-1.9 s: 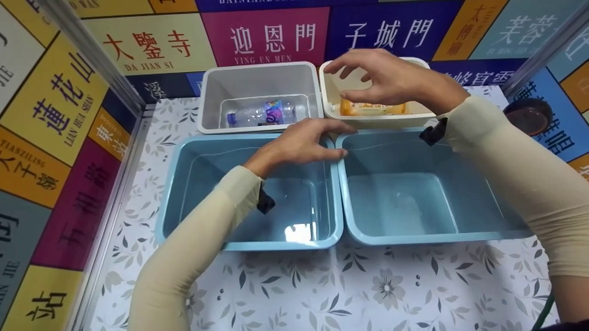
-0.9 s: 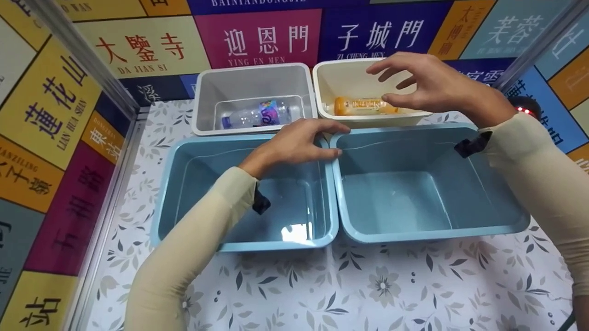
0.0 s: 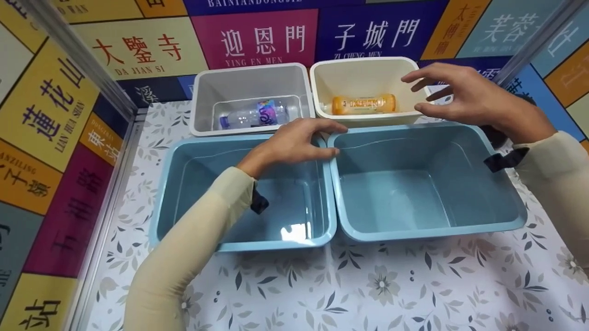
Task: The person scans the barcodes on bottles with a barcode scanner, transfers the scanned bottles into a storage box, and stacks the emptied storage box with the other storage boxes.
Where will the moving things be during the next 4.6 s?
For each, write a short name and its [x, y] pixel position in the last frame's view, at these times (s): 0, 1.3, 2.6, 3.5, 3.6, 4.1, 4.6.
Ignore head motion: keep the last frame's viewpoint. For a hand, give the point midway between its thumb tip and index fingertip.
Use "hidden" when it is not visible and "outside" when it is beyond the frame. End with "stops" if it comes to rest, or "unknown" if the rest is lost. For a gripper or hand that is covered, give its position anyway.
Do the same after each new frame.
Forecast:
right hand: [414, 92] [457, 111] [472, 128] [475, 132] stops

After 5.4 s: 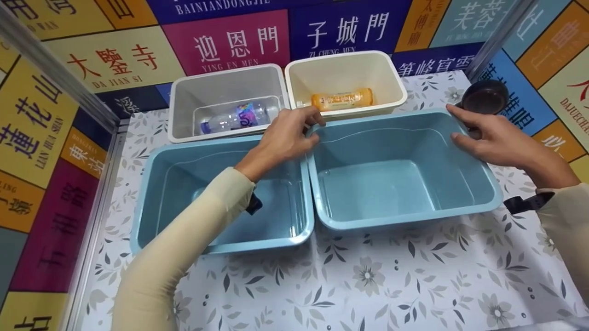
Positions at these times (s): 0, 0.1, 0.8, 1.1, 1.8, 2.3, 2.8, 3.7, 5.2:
light blue plastic storage box: [400, 170] [401, 169] [411, 167] [416, 167] [430, 162] [436, 145] [427, 137] [359, 137] [253, 144]
left hand: [326, 127] [327, 125] [335, 117] [338, 115] [348, 99] [346, 70] [328, 48] [260, 51] [170, 64]
right hand: [454, 119] [455, 118] [468, 114] [477, 114] [502, 104] [527, 80] [526, 64] [459, 60] [355, 69]

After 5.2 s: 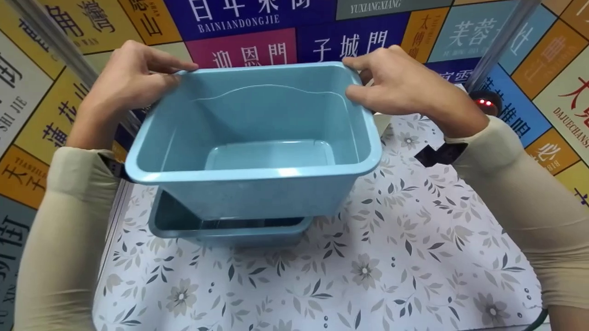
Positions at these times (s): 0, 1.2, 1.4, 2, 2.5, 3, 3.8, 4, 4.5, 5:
light blue plastic storage box: [258, 140] [223, 145] [219, 146] [215, 150] [215, 153] [224, 157] [233, 163] [233, 166] [234, 170] [236, 176]
left hand: [191, 70] [161, 76] [155, 78] [153, 84] [156, 87] [163, 89] [169, 104] [170, 107] [174, 117] [179, 123]
right hand: [347, 75] [314, 84] [311, 86] [305, 97] [305, 104] [306, 107] [304, 110] [301, 113] [302, 120] [302, 123]

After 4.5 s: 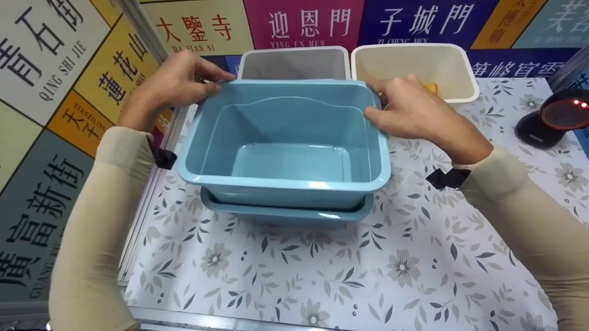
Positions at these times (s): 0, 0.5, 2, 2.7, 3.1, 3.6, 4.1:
light blue plastic storage box: [285, 143] [286, 150] [287, 156] [288, 160] stops
left hand: [231, 78] [234, 86] [234, 100] [235, 107] stops
right hand: [368, 98] [366, 102] [366, 120] [362, 120] [363, 121] [361, 117] [360, 114]

